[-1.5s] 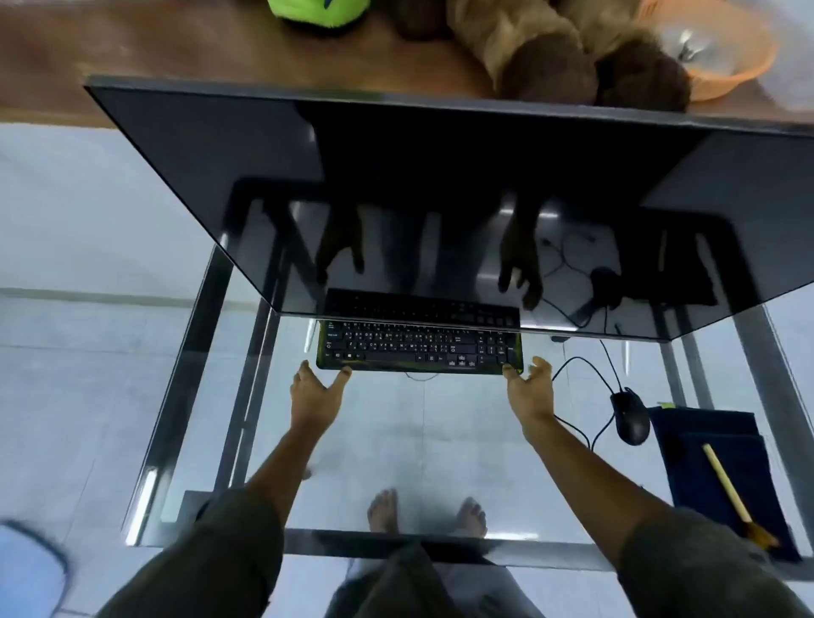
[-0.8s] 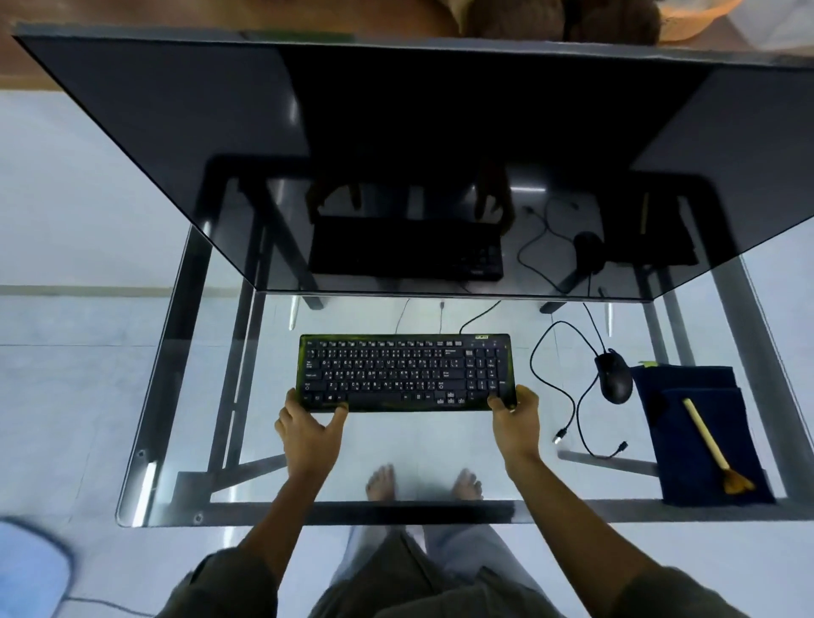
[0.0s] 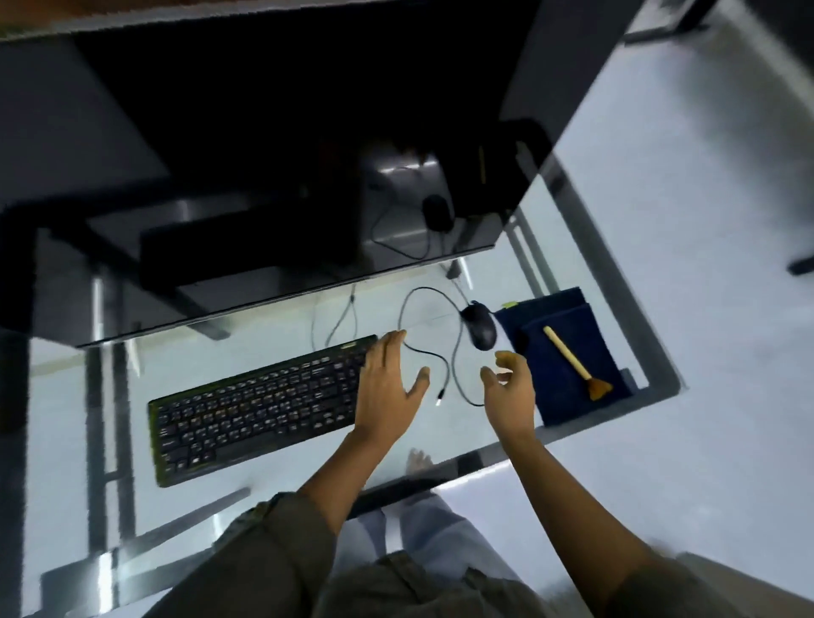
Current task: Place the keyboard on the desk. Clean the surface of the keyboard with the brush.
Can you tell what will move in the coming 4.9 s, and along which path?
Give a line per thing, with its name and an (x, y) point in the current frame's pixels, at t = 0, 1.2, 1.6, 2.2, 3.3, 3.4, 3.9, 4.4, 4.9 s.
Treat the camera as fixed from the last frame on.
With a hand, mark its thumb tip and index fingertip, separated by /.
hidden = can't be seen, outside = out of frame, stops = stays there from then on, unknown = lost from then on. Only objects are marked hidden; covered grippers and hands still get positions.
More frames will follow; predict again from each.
small wooden-handled brush: (576, 363) (463, 334) (279, 374) (167, 436) (145, 403) (140, 410) (160, 410) (172, 400) (178, 404)
left hand: (430, 367)/(408, 335) (399, 359)/(375, 320) (208, 428)/(168, 393) (189, 477)/(159, 431) stops
right hand: (492, 369)/(501, 355) (449, 333)/(456, 342) (265, 381)/(268, 383) (157, 453)/(163, 438) (138, 410)/(149, 401) (136, 409)/(147, 400) (149, 416)/(166, 406) (162, 411)/(176, 402) (171, 409)/(181, 399)

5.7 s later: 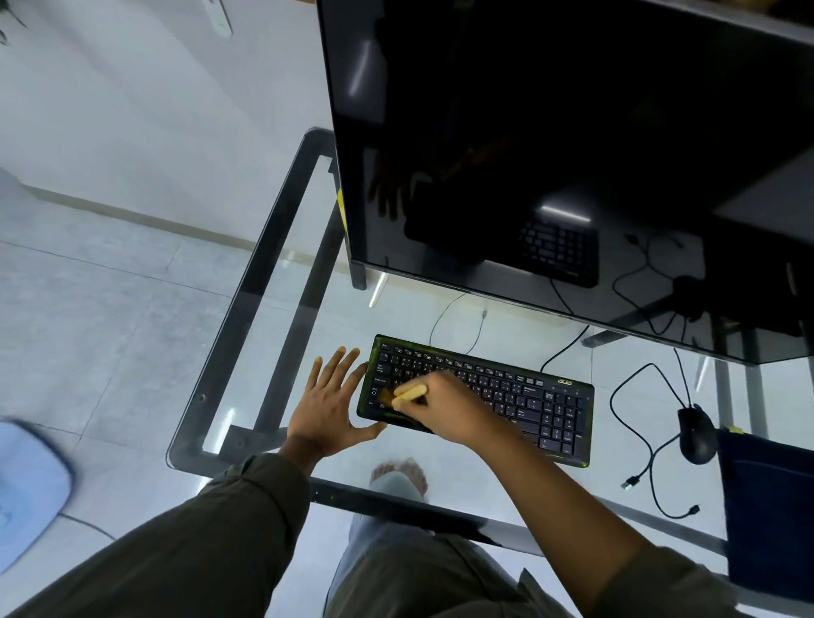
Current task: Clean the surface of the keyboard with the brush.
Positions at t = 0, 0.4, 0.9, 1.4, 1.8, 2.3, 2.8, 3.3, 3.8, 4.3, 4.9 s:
small wooden-handled brush: (403, 395) (403, 373) (394, 376) (406, 347) (396, 370) (406, 392) (414, 404) (431, 395) (437, 414) (440, 395) (421, 388)
right hand: (399, 391)/(398, 381) (396, 379)/(394, 370) (391, 370)/(390, 362) (394, 355)/(394, 347) (385, 380)/(385, 372) (401, 394)/(399, 391) (409, 411)/(403, 403) (428, 400)/(422, 394) (437, 415)/(429, 405) (431, 409)/(425, 399) (416, 394)/(412, 383)

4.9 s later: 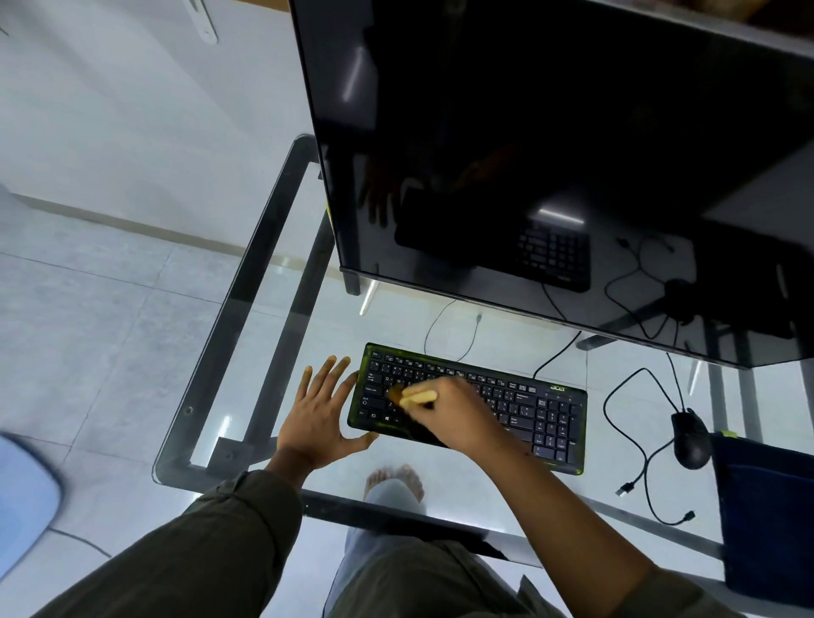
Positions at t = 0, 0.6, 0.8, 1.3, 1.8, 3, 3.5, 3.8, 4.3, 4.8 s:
small wooden-handled brush: (412, 398) (419, 375) (431, 376) (446, 369) (433, 383) (442, 395) (435, 408) (442, 415) (445, 407) (459, 411)
right hand: (407, 403)/(402, 393) (419, 377)/(415, 370) (432, 375)/(429, 365) (437, 376)/(435, 364) (434, 385)/(433, 370) (434, 409)/(430, 395) (430, 417)/(427, 408) (438, 416)/(443, 423) (447, 407)/(446, 406) (461, 413)/(460, 414)

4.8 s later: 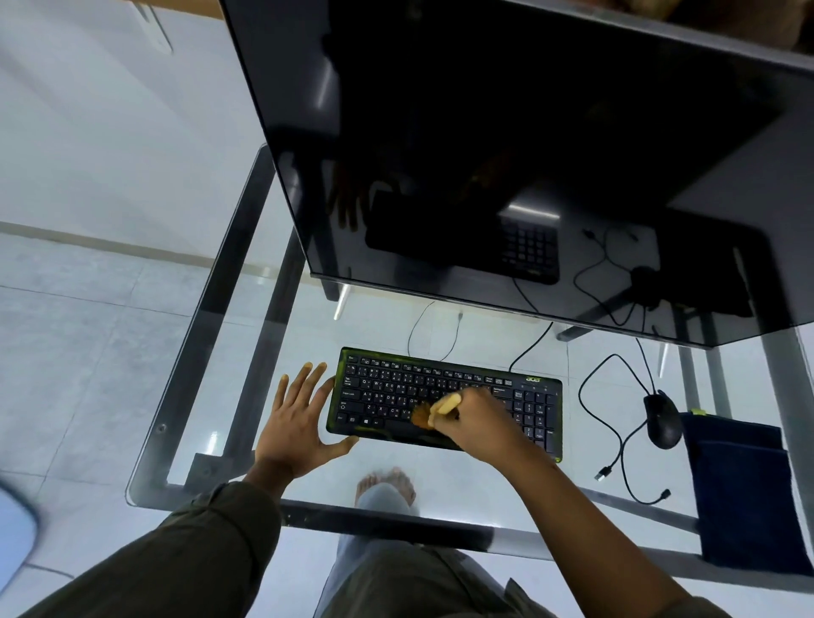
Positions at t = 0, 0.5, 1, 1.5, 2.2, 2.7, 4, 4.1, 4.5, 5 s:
small wooden-handled brush: (436, 409) (435, 388) (434, 375) (453, 372) (465, 387) (457, 404) (469, 382) (454, 396) (488, 390) (471, 412)
right hand: (438, 410)/(438, 412) (426, 397)/(428, 398) (431, 374)/(429, 367) (445, 379)/(444, 373) (455, 396)/(453, 390) (455, 402)/(455, 394) (459, 387)/(457, 380) (454, 391)/(451, 384) (482, 392)/(482, 391) (471, 407)/(468, 404)

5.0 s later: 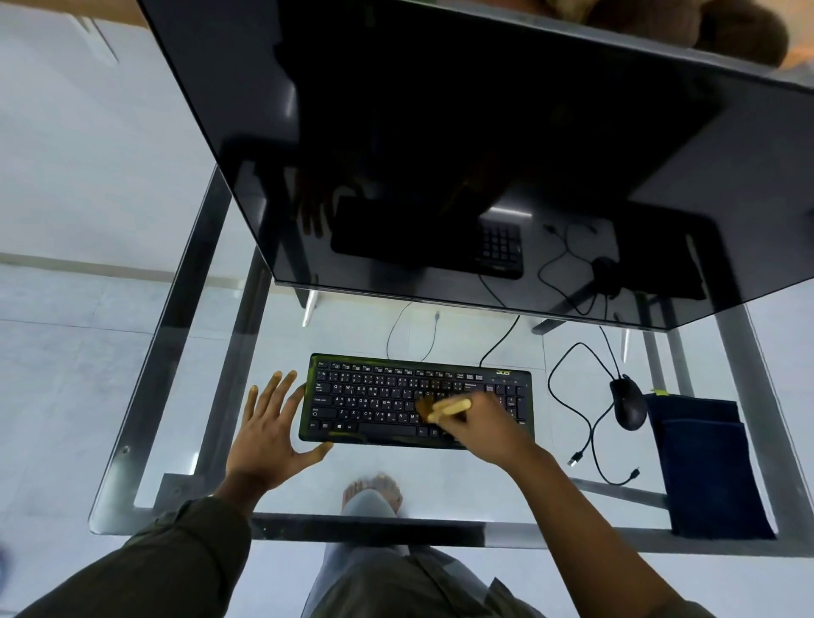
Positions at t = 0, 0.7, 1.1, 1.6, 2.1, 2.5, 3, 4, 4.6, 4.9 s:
small wooden-handled brush: (443, 409) (475, 422) (488, 399) (491, 380) (494, 401) (505, 430) (534, 423) (530, 404) (536, 394) (513, 411)
right hand: (442, 404)/(440, 402) (469, 426)/(465, 431) (475, 403)/(475, 397) (481, 384)/(480, 384) (482, 408)/(481, 411) (497, 435)/(490, 437) (527, 430)/(521, 429) (524, 406)/(519, 404) (527, 402)/(529, 420) (512, 414)/(506, 422)

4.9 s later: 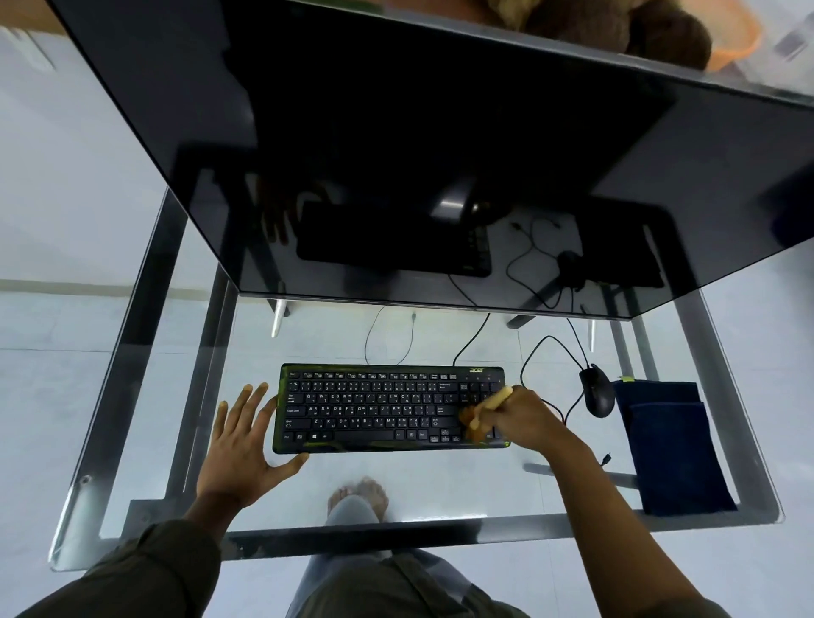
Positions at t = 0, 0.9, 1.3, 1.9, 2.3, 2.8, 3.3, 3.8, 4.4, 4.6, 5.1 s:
small wooden-handled brush: (486, 408) (469, 380) (442, 410) (424, 392) (414, 400) (407, 406) (396, 410) (378, 413) (358, 382) (347, 401) (330, 389)
right hand: (486, 410)/(480, 419) (460, 396)/(455, 393) (439, 408)/(435, 402) (421, 394)/(416, 386) (409, 407)/(403, 400) (403, 408)/(398, 400) (393, 402)/(389, 396) (374, 419)/(368, 414) (355, 389)/(350, 384) (343, 405)/(339, 401) (325, 396)/(320, 390)

